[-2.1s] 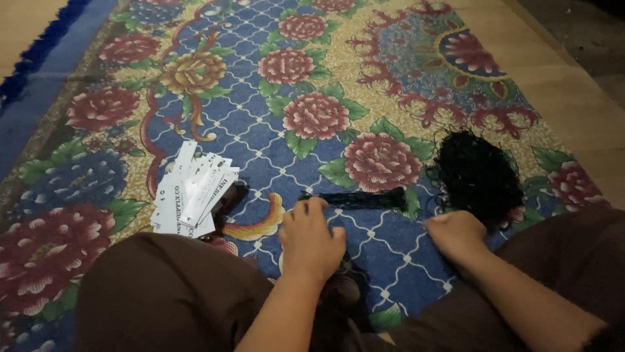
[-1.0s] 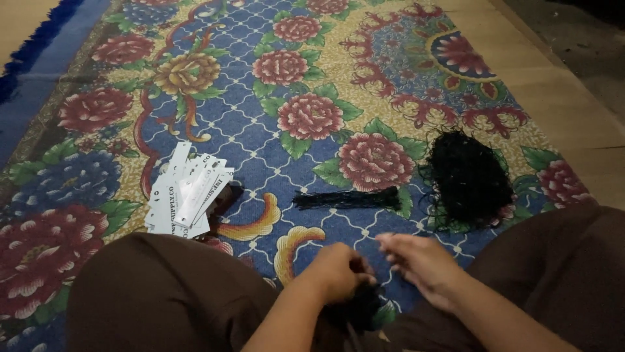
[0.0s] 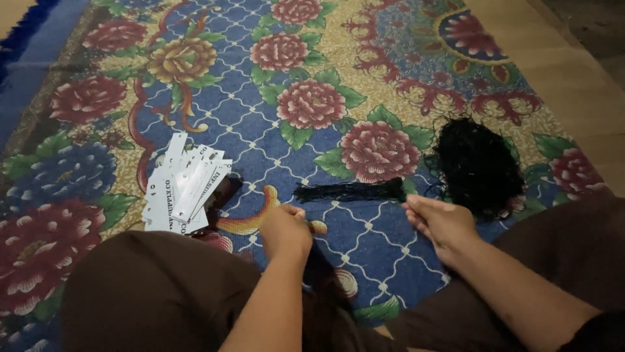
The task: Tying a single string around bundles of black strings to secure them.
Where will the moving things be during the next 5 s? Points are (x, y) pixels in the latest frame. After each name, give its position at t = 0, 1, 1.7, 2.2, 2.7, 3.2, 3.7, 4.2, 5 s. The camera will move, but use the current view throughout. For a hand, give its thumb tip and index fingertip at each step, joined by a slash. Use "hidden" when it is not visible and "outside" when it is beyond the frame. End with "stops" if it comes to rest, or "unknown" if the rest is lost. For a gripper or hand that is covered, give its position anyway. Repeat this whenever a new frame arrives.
thin black string: (353, 206) (351, 187) (354, 198) hidden hidden hidden hidden hidden hidden
thin black string: hidden hidden hidden hidden hidden hidden hidden (464, 186) (452, 211)
left hand: (302, 217)/(305, 218) (300, 195)/(295, 197) (299, 194)/(291, 198) (296, 199)/(287, 204) (290, 203)/(285, 207) (293, 205)/(287, 208) (293, 205)/(286, 209) (299, 209)/(292, 210) (340, 233)/(332, 231)
right hand: (413, 202)/(413, 199) (407, 186)/(412, 184) (404, 209)/(408, 203) (459, 193)/(486, 190) (468, 189)/(476, 174) (465, 169)/(469, 166) (470, 167)/(475, 172) (477, 183)/(472, 182) (457, 215)/(460, 206)

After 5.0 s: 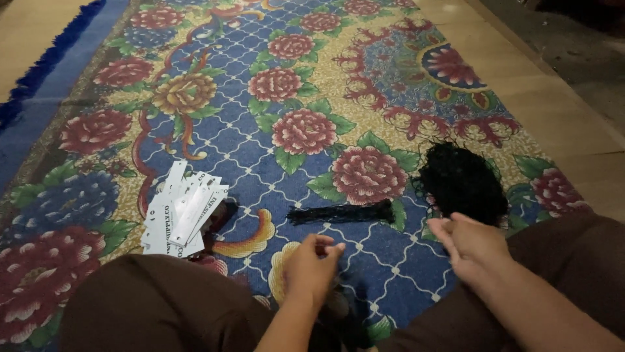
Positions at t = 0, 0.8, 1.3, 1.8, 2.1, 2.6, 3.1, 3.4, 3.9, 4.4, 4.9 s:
thin black string: (444, 225) (381, 273) (371, 254) (356, 240) (359, 221) (352, 210) (351, 208) (352, 208) (352, 209) hidden hidden
left hand: (338, 248)/(331, 246) (380, 267)/(385, 276) (349, 247)/(355, 249) (289, 239)/(292, 238) (300, 223)/(301, 225) (306, 216)/(301, 215) (301, 216)/(298, 216) (300, 216)/(297, 217) (300, 215)/(292, 220) (281, 214)/(285, 221) (282, 217)/(286, 224)
right hand: (449, 229)/(453, 220) (385, 287)/(378, 291) (393, 261)/(391, 253) (411, 241)/(411, 234) (414, 223)/(418, 213) (406, 208)/(416, 198) (405, 206)/(416, 198) (405, 206)/(417, 199) (405, 207)/(416, 200) (455, 180)/(455, 182) (451, 181)/(452, 183)

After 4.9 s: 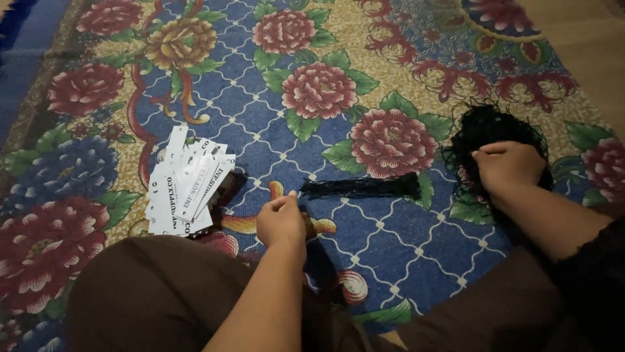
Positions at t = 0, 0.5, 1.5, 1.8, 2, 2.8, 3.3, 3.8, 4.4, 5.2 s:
thin black string: hidden hidden hidden hidden hidden (456, 210) (431, 220) (380, 215) (367, 197) (365, 189)
left hand: (289, 195)/(293, 202) (293, 200)/(294, 208) (298, 213)/(302, 219) (320, 218)/(320, 220) (344, 231)/(339, 231) (449, 206)/(464, 225) (407, 207)/(420, 212) (308, 205)/(319, 209) (307, 192)/(302, 193) (309, 192)/(305, 192)
right hand: (479, 156)/(481, 158) (497, 166)/(500, 170) (500, 183)/(494, 175) (500, 184)/(503, 173) (491, 190)/(503, 177) (459, 224)/(462, 201) (449, 230)/(458, 209) (449, 222)/(455, 207) (428, 207)/(430, 199) (423, 192)/(428, 189)

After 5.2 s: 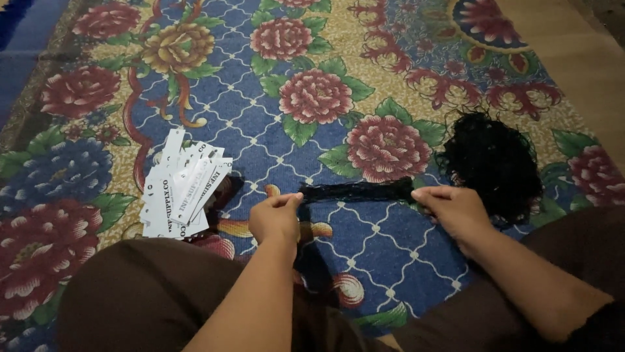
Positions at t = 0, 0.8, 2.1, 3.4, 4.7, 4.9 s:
thin black string: hidden hidden hidden hidden (447, 224) (463, 220)
left hand: (301, 198)/(297, 198) (301, 197)/(298, 200) (312, 215)/(299, 210) (306, 226)/(300, 217) (440, 224)/(453, 242) (461, 211)/(465, 231)
right hand: (414, 197)/(420, 195) (413, 198)/(415, 196) (457, 207)/(459, 201) (469, 176)/(473, 178) (457, 232)/(455, 226) (470, 239)/(473, 233)

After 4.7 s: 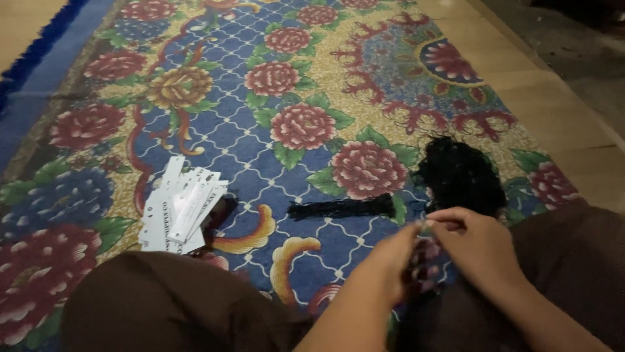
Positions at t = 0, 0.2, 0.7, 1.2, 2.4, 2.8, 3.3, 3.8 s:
thin black string: (426, 223) (441, 220) (429, 228) (382, 219) (367, 213) (373, 203) (358, 205) (347, 206)
left hand: (420, 224)/(432, 240) (439, 214)/(444, 233) (404, 215)/(409, 215) (315, 204)/(321, 208) (338, 228)/(339, 211) (350, 210)/(361, 225) (305, 209)/(305, 222) (293, 212)/(295, 214)
right hand: (434, 229)/(434, 225) (445, 234)/(449, 231) (453, 239)/(447, 238) (443, 233)/(439, 234) (394, 222)/(393, 214) (402, 200)/(396, 192) (411, 202)/(414, 197) (399, 203)/(405, 202)

